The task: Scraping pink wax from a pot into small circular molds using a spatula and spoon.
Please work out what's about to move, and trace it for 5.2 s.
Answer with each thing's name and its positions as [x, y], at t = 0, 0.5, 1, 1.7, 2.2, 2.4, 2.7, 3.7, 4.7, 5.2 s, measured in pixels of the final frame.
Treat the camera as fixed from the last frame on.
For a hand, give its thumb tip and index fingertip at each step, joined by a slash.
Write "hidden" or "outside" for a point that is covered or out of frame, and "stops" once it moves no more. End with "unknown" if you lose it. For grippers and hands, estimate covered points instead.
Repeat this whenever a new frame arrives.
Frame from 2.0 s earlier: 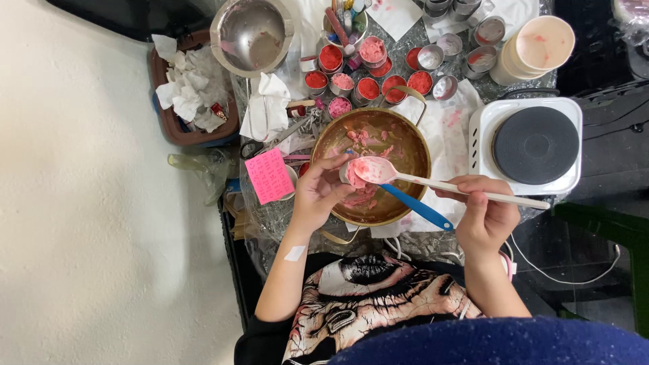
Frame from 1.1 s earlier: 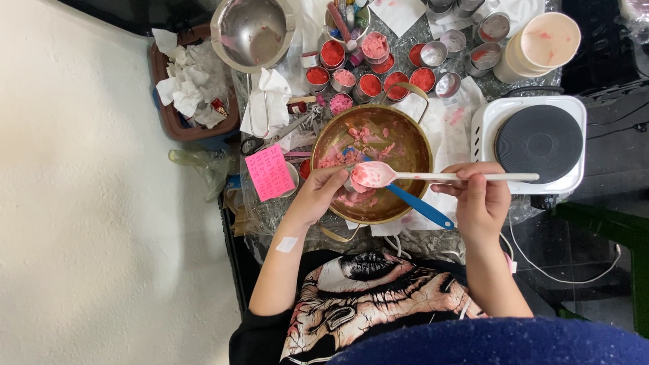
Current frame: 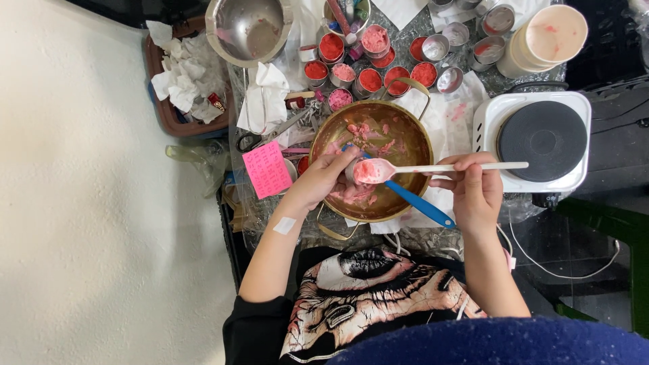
long white spoon: [438, 168] [430, 182] [454, 192] [446, 192] [468, 188] [457, 198] [444, 196] [417, 158] [424, 151] [424, 151]
small round metal mold: [357, 171] [353, 163] [355, 169] [361, 177] [359, 175] [357, 175] [361, 175] [354, 176] [370, 190] [375, 191]
left hand: [351, 150]/[363, 174] [348, 176]/[347, 139] [361, 184]/[337, 143] [369, 191]/[345, 158] [366, 191]/[339, 157] [365, 188]/[341, 159] [370, 186]/[346, 161] [359, 190]/[338, 171] [369, 208]/[342, 157] [370, 207]/[371, 176]
right hand: [476, 167]/[461, 165] [441, 190]/[435, 189] [489, 201]/[480, 192] [480, 202]/[473, 192] [514, 198]/[499, 190] [493, 204]/[482, 202] [478, 206]/[473, 198] [432, 170]/[427, 153] [388, 203]/[375, 193] [384, 211]/[382, 169]

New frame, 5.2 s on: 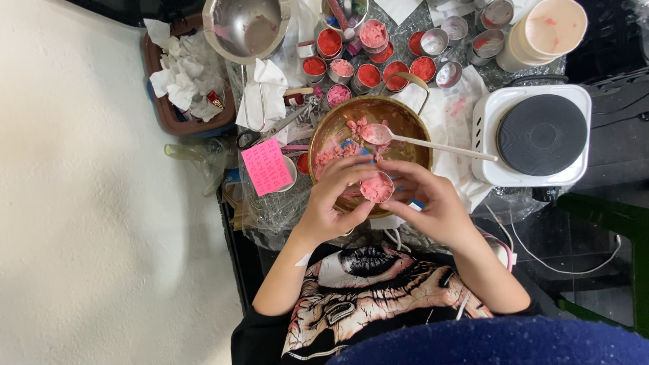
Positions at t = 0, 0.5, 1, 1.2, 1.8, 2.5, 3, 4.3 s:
blue silicone spatula: [411, 202] [411, 202] [411, 202] [411, 202] [411, 202] [411, 202] [400, 191] [415, 198]
small round metal mold: [376, 187] [375, 187] [381, 185] [386, 177] [393, 165] [377, 177] [329, 160] [347, 157]
left hand: [372, 203]/[372, 171] [377, 201]/[362, 178] [371, 202]/[359, 174] [351, 173]/[348, 169] [351, 173]/[350, 171] [375, 195]/[367, 160] [325, 173]/[311, 141] [343, 162]/[342, 147]
right hand: [385, 207]/[383, 164] [388, 203]/[381, 171] [390, 201]/[388, 167] [395, 192]/[396, 161] [401, 183]/[406, 151] [386, 196]/[393, 167] [423, 219]/[436, 192] [469, 250]/[448, 232]

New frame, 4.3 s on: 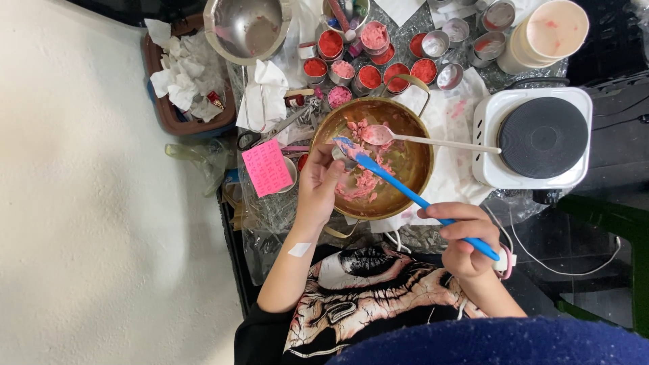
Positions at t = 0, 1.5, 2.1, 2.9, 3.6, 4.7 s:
blue silicone spatula: [411, 195] [449, 176] [427, 199] [455, 179] [396, 191] [429, 208]
small round metal mold: [344, 156] [351, 163] [349, 166] [359, 168] [364, 173] [349, 164]
left hand: [340, 161]/[339, 146] [347, 178]/[348, 144] [348, 179]/[343, 149] [359, 188]/[342, 150] [371, 189]/[354, 164] [353, 182]/[341, 150]
right hand: [465, 248]/[445, 230] [518, 199]/[498, 201] [499, 226]/[483, 219] [530, 218]/[510, 211] [438, 249]/[429, 236] [509, 273]/[487, 246]

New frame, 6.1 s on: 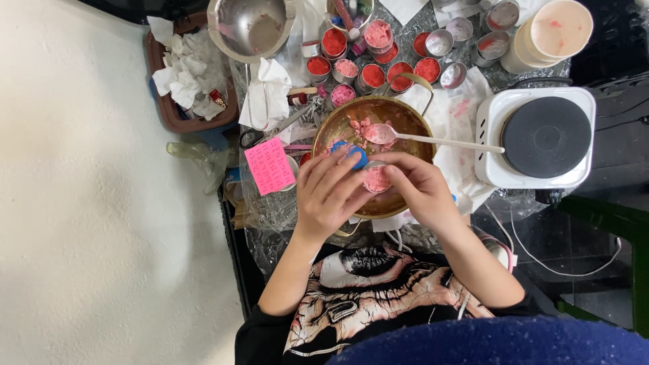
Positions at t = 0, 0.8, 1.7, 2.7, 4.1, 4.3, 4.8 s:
small round metal mold: [376, 177] [382, 175] [384, 173] [374, 184] [361, 174] [374, 172] [447, 58]
left hand: [372, 188]/[361, 171] [373, 189]/[362, 175] [379, 192]/[372, 161] [373, 195]/[361, 167] [365, 190]/[338, 155] [368, 189]/[355, 160] [372, 174]/[368, 157]
right hand: [388, 171]/[371, 161] [396, 165]/[381, 156] [379, 180]/[382, 152] [384, 192]/[377, 163] [378, 179]/[382, 151] [368, 190]/[373, 150] [446, 68]/[440, 43]

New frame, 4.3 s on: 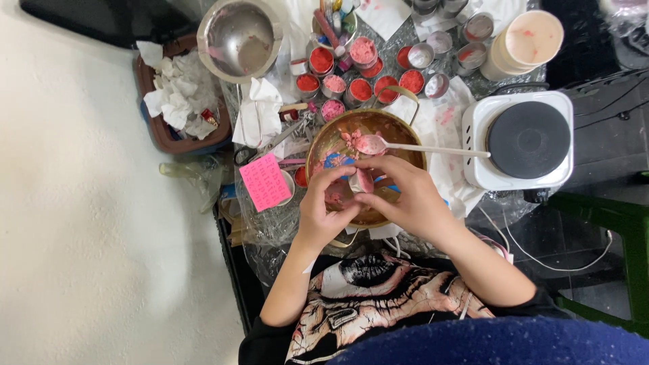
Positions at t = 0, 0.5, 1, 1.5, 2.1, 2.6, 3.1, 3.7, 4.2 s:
blue silicone spatula: [383, 180] [383, 180] [383, 180] [383, 180] [379, 149] [377, 161] [425, 185] [374, 185] [391, 177]
small round metal mold: [361, 180] [421, 72] [406, 77] stops
small round metal mold: [421, 56] [424, 56] [426, 57] [365, 147] [310, 150] [311, 142] [307, 147] [308, 157] [305, 165]
left hand: [359, 198]/[344, 171] [362, 183]/[357, 167] [359, 182]/[353, 163] [353, 178]/[335, 147] [318, 162]/[295, 139] [316, 155]/[297, 132] [310, 159]/[293, 137] [313, 169]/[290, 146] [317, 177]/[287, 160]
right hand: [358, 198]/[360, 160] [424, 80]/[416, 57] [436, 66]/[408, 49] [364, 169]/[353, 129] [395, 165]/[387, 149] [375, 176]/[357, 164] [434, 189]/[402, 175] [364, 188]/[351, 173] [392, 181]/[377, 163]

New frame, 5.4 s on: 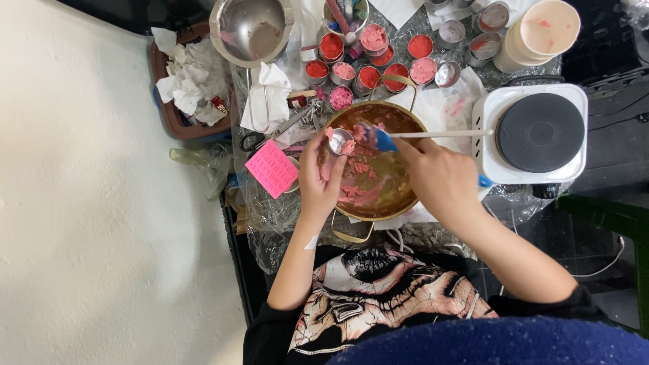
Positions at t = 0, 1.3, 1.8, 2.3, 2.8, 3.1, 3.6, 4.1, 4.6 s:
blue silicone spatula: [418, 156] [411, 198] [400, 183] [432, 167] [423, 176] [441, 183] [421, 179] [443, 184] [443, 184]
small round metal mold: [341, 142] [324, 139] [344, 148] [347, 158] [369, 155] [377, 157] [363, 168] [376, 179] [379, 181]
left hand: [343, 156]/[324, 134] [327, 153]/[308, 133] [347, 161]/[333, 138] [355, 173]/[336, 148] [379, 167]/[360, 145] [381, 175]/[365, 151] [368, 181]/[357, 150] [373, 187]/[377, 159] [379, 193]/[372, 162]
right hand: [411, 158]/[396, 139] [400, 200]/[388, 195] [382, 181]/[371, 171] [426, 172]/[414, 153] [428, 190]/[405, 162] [447, 193]/[431, 177] [404, 172]/[394, 152] [388, 178]/[382, 163] [381, 179]/[385, 165]

